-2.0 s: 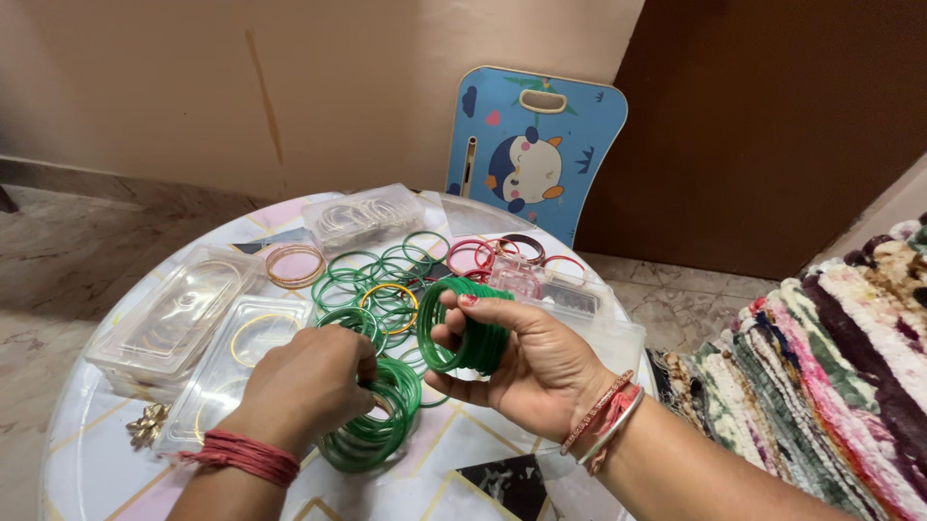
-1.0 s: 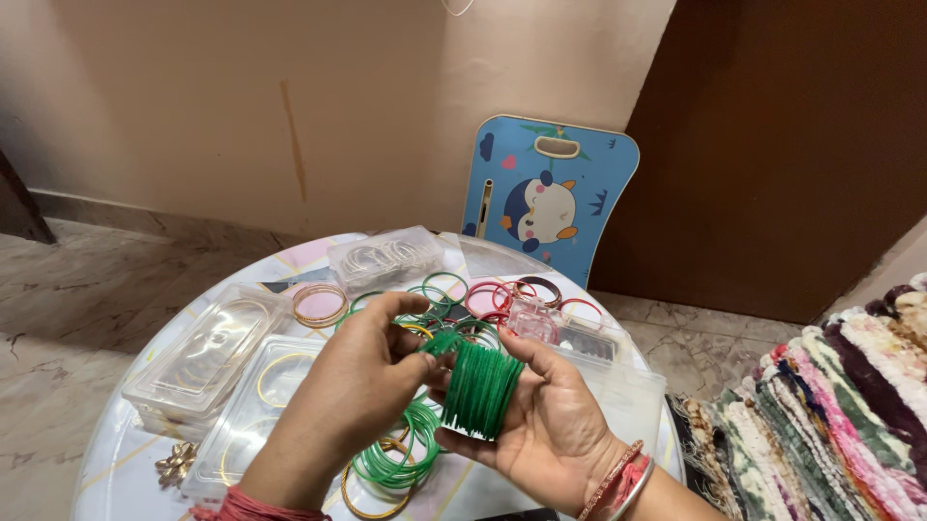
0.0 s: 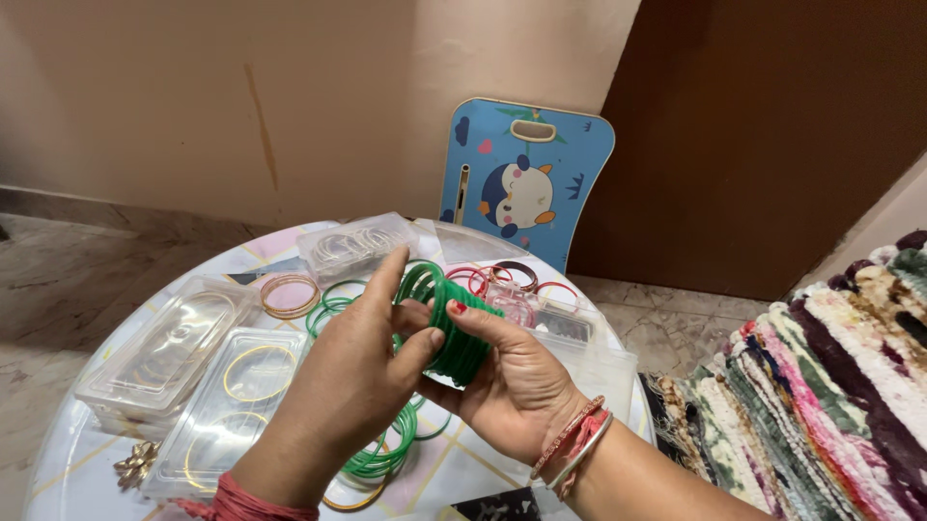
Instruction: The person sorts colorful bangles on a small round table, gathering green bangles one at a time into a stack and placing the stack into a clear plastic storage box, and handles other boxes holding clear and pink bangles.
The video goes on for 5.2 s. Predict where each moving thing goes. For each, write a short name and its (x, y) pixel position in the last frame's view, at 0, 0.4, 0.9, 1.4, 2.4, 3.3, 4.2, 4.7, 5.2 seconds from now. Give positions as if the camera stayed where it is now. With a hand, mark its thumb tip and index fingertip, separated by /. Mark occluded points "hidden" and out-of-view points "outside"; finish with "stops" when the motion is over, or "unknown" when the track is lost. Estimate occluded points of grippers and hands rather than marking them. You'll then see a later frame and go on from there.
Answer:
stack of green bangles: (452, 327) (536, 257) (576, 284) (558, 330) (528, 409) (553, 432) (578, 426) (606, 434) (594, 439)
clear plastic box with hinged lid: (597, 379) (597, 379) (571, 391) (560, 418) (555, 380) stops
left hand: (439, 335)/(408, 240) (446, 286)/(425, 257) (504, 365)/(519, 337) (491, 378)/(509, 361) (517, 344)/(509, 363) (548, 374)/(542, 424) (559, 417)/(541, 404) (587, 428)/(573, 422) (601, 422)/(613, 399)
right hand: (458, 308)/(434, 303) (558, 212)/(533, 214) (573, 258)/(567, 251) (555, 303)/(542, 307) (515, 367)/(500, 370) (543, 400)/(528, 409) (565, 389)/(561, 406) (604, 388)/(593, 410) (603, 411)/(590, 421)

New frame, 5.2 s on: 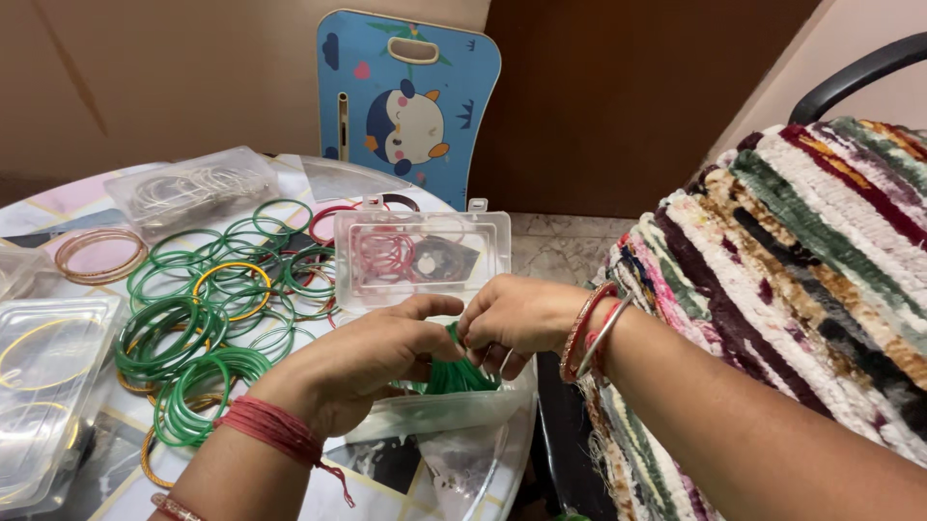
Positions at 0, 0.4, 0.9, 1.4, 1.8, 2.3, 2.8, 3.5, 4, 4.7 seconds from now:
stack of green bangles: (456, 369) (458, 368) (460, 363) (477, 346) (478, 344) (472, 347) (473, 343) (471, 342) (471, 348) (458, 341)
clear plastic box with hinged lid: (432, 320) (432, 320) (428, 317) (418, 316) stops
left hand: (454, 350)/(472, 326) (452, 342)/(472, 337) (470, 321)/(485, 332) (466, 303)/(486, 324) (440, 349)/(458, 313) (432, 369)/(420, 371) (447, 377)/(434, 368) (451, 377)/(436, 360) (456, 385)/(429, 361) (437, 347)/(400, 349)
right hand: (468, 340)/(458, 352) (496, 272)/(498, 282) (511, 275)/(477, 289) (509, 275)/(480, 296) (496, 292)/(476, 297) (498, 293)/(475, 300) (499, 288)/(473, 296) (471, 323)/(464, 310) (499, 281)/(473, 302) (533, 219)/(525, 236)

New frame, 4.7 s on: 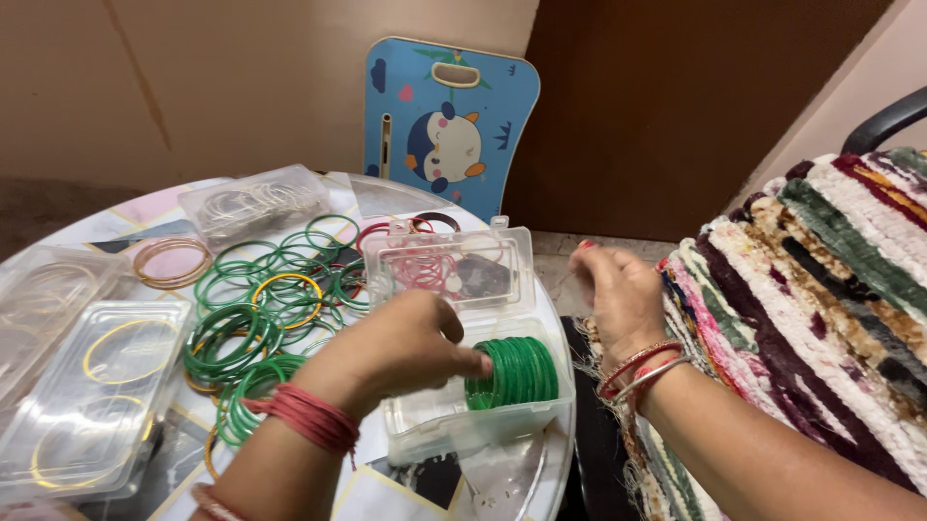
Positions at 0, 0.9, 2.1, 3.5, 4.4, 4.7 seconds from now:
stack of green bangles: (258, 398) (293, 397) (296, 291) (345, 317) (316, 307) (327, 303)
bunch of dark green bangles: (232, 343) (232, 343) (232, 343) (232, 343) (248, 333) (245, 334)
left hand: (487, 367)/(448, 366) (291, 439)/(277, 414) (322, 321)/(303, 338) (259, 312)/(235, 329) (258, 372)/(237, 352) (248, 361)/(240, 355)
right hand: (581, 244)/(571, 260) (333, 302)/(326, 290) (308, 265)/(302, 292) (338, 283)/(329, 291) (318, 261)/(304, 285) (323, 272)/(311, 284)

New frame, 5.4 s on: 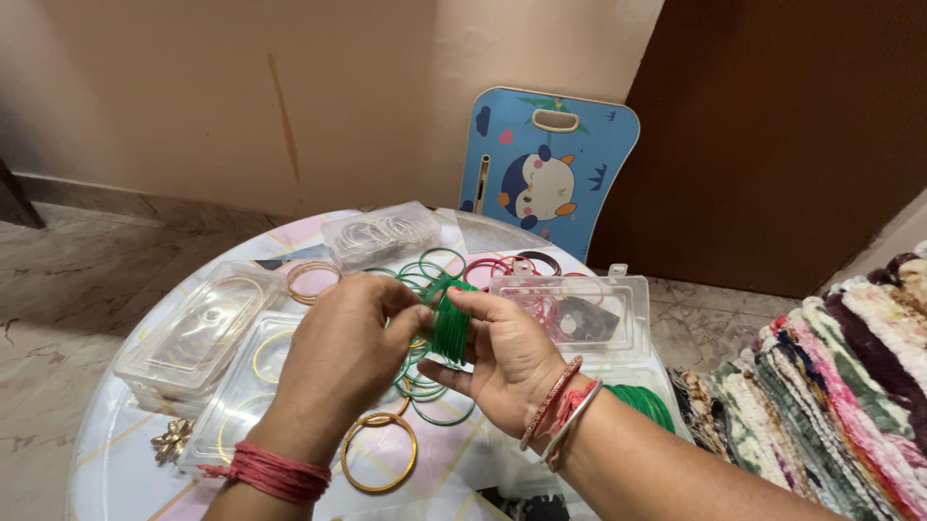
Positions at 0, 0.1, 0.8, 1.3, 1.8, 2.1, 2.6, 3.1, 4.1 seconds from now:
left hand: (422, 313)/(413, 315) (432, 320)/(422, 317) (382, 386)/(372, 375) (376, 325)/(360, 331) (427, 323)/(413, 328) (414, 298)/(408, 310) (432, 336)/(412, 263) (384, 397)/(374, 382) (417, 315)/(408, 326)
right hand: (453, 287)/(437, 300) (455, 287)/(441, 299) (453, 293)/(440, 298) (473, 274)/(434, 298) (480, 265)/(430, 290) (486, 265)/(425, 292) (465, 276)/(409, 298) (444, 309)/(429, 303) (480, 268)/(429, 291)

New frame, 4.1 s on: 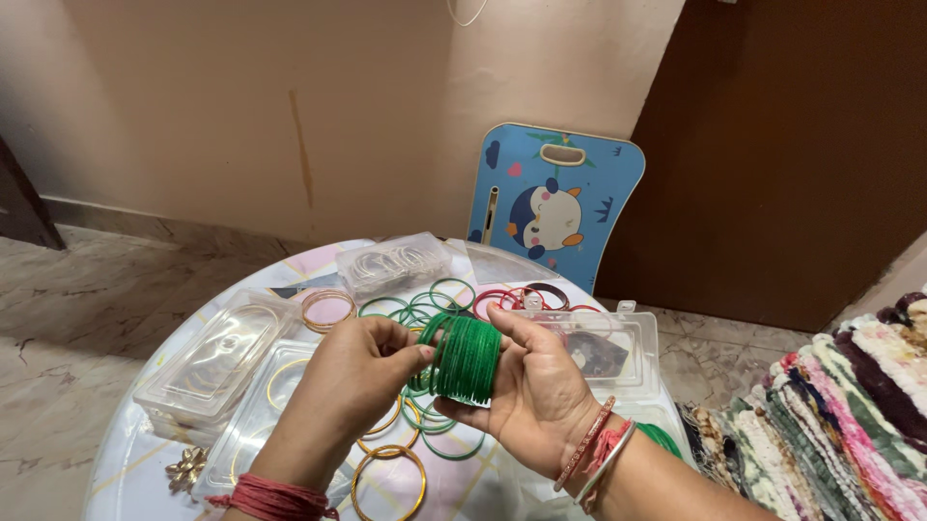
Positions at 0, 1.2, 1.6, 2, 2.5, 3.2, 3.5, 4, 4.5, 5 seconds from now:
stack of green bangles: (466, 359) (482, 341) (479, 344) (478, 344) (479, 344) (514, 342) (574, 366) (599, 423) (588, 449) (571, 450)
left hand: (431, 348)/(422, 359) (439, 447)/(432, 411) (430, 440)/(429, 441) (436, 446)/(432, 444) (417, 367)/(401, 369) (478, 331)/(480, 338) (539, 348)/(545, 360) (555, 389)/(559, 420) (546, 412)/(557, 435) (553, 411)/(552, 441)
right hand: (494, 305)/(444, 326) (517, 290)/(461, 304) (512, 291)/(471, 302) (511, 292)/(464, 301) (511, 292)/(468, 305) (571, 286)/(505, 303) (635, 303)/(554, 325) (650, 338)/(572, 390) (607, 348)/(547, 420) (588, 365)/(546, 424)

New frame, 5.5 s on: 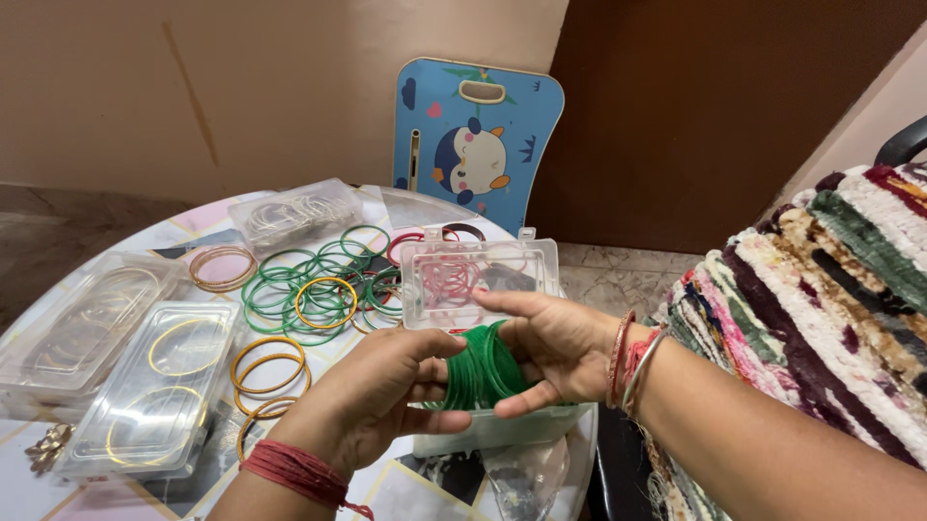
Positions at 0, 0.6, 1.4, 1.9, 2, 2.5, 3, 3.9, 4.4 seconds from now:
stack of green bangles: (482, 369) (480, 373) (489, 373) (490, 372) (490, 375) (484, 374) (490, 375) (490, 373) (501, 376)
left hand: (459, 338)/(458, 356) (457, 352)/(460, 372) (478, 351)/(478, 364) (480, 343)/(485, 355) (483, 347)/(487, 359) (480, 356)/(476, 368) (478, 365)/(472, 372) (480, 385)/(467, 384) (470, 390)/(457, 391)
right hand: (485, 299)/(469, 355) (503, 327)/(501, 345) (513, 327)/(496, 338) (502, 313)/(498, 348) (499, 316)/(497, 348) (489, 343)/(492, 353) (501, 313)/(496, 338) (515, 312)/(503, 326) (527, 313)/(522, 333)

